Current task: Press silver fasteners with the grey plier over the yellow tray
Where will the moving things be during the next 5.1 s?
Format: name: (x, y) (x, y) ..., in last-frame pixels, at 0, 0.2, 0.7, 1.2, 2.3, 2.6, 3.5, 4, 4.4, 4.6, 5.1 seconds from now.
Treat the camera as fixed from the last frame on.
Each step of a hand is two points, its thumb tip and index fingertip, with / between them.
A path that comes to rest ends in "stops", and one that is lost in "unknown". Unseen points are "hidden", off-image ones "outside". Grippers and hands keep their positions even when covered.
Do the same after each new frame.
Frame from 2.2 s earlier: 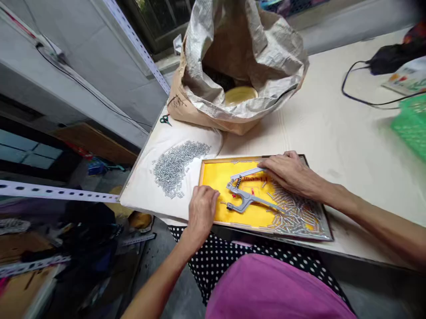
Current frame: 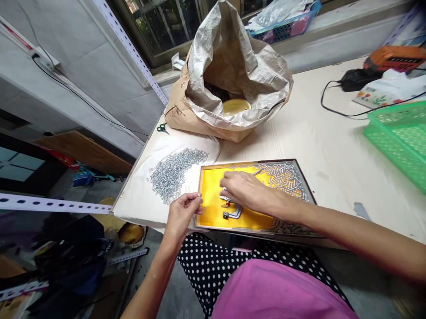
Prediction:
grey plier: (235, 207) (238, 199) (235, 199) (236, 201) (236, 201) (236, 201) (245, 200) (230, 198) (230, 205) (232, 207) (235, 201)
small silver fastener: (200, 197) (224, 204) (220, 203) (226, 210) (227, 212) (227, 212) hidden hidden hidden hidden hidden
left hand: (205, 198)/(201, 196) (225, 205)/(226, 206) (224, 206)/(219, 205) (231, 207)/(225, 211) (234, 211)/(227, 214) (235, 212)/(226, 215) (245, 203)/(244, 189) (250, 209)/(251, 198) (263, 221)/(265, 213) (226, 208)/(224, 211) (209, 206)/(209, 212)
right hand: (222, 191)/(226, 192) (251, 205)/(252, 201) (251, 200)/(247, 204) (253, 201)/(246, 204) (247, 205)/(241, 181) (247, 204)/(246, 182) (252, 196)/(251, 191) (250, 200)/(250, 188) (246, 177)/(245, 177) (247, 209)/(250, 205) (255, 204)/(252, 211)

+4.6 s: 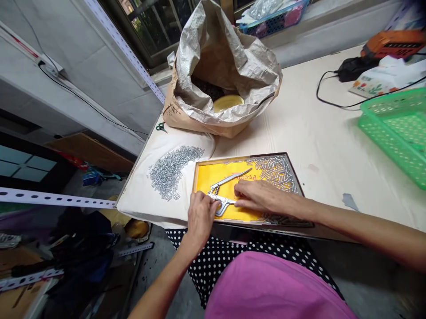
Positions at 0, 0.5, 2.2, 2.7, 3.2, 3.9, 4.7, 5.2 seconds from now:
small silver fastener: hidden hidden hidden (195, 189) (204, 195) (217, 205) stops
left hand: (218, 202)/(217, 205) (203, 200)/(203, 205) (175, 178)/(180, 176) (196, 191)/(198, 191) (205, 197)/(205, 197) (220, 200)/(216, 205) (222, 207)/(217, 210) (221, 207)/(216, 211)
right hand: (237, 202)/(241, 199) (245, 198)/(242, 204) unknown

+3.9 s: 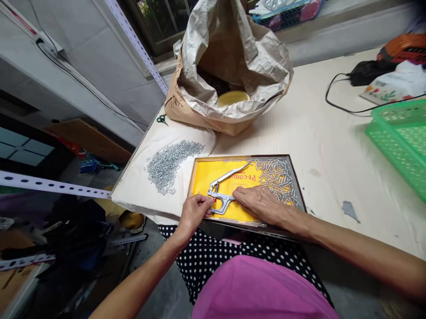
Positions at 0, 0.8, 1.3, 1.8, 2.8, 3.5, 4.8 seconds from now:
grey plier: (225, 198) (225, 198) (226, 200) (225, 202) (225, 200) (230, 200) (224, 189)
left hand: (217, 198)/(212, 203) (218, 205)/(212, 208) (217, 205)/(211, 208) (215, 206)/(210, 212) (216, 207)/(208, 213) (233, 203)/(235, 180) (199, 186)/(201, 185)
right hand: (240, 199)/(240, 204) (241, 204)/(238, 206) (245, 207)/(238, 210) (245, 207)/(237, 208) (235, 201)/(231, 177) (238, 204)/(234, 180) (236, 193)/(235, 193)

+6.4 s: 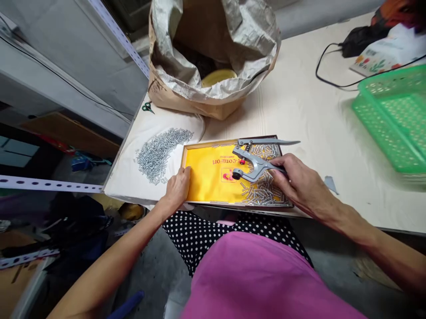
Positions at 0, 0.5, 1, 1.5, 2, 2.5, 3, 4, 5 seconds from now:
grey plier: (259, 164) (260, 162) (260, 161) (271, 159) (256, 165) (253, 167) (249, 168) (260, 165) (216, 171)
left hand: (186, 178)/(189, 171) (191, 173)/(194, 167) (199, 164)/(199, 165) (201, 160)/(202, 159) (185, 181)/(186, 177) (179, 185)/(181, 176) (182, 188)/(180, 176) (213, 185)/(212, 194) (176, 177)/(180, 173)
right hand: (273, 172)/(269, 169) (275, 170)/(271, 168) (275, 170)/(271, 167) (284, 168)/(280, 162) (270, 172)/(265, 168) (267, 175)/(263, 171) (264, 178)/(259, 174) (274, 175)/(270, 170) (227, 170)/(228, 176)

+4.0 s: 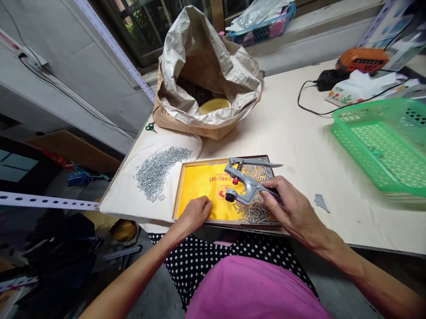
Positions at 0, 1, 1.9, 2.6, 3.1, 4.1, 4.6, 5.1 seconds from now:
grey plier: (251, 184) (213, 188) (216, 194) stops
small silver fastener: hidden hidden hidden (192, 192) (204, 198) (204, 201) stops
left hand: (210, 203)/(209, 211) (174, 194)/(178, 190) (165, 174)/(167, 177) (193, 190)/(192, 194) (207, 195)/(203, 200) (210, 200)/(202, 205) stops
right hand: (264, 194)/(260, 189) (222, 187)/(224, 193) (223, 192)/(224, 195) (225, 192)/(224, 196) (224, 192)/(223, 196) (224, 193)/(222, 196) (225, 194)/(223, 198) (228, 196)/(223, 198)

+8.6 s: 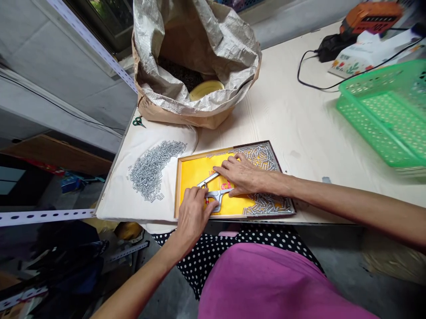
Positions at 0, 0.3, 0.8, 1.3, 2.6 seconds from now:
grey plier: (218, 194) (220, 191) (219, 188) (207, 194) (210, 197)
left hand: (214, 200)/(211, 192) (223, 192)/(220, 172) (219, 191)/(219, 188) (238, 206)/(239, 194) (178, 159)/(179, 161)
right hand: (229, 193)/(218, 174) (225, 191)/(220, 174) (227, 186)/(226, 189) (223, 168)/(224, 171) (226, 198)/(224, 197)

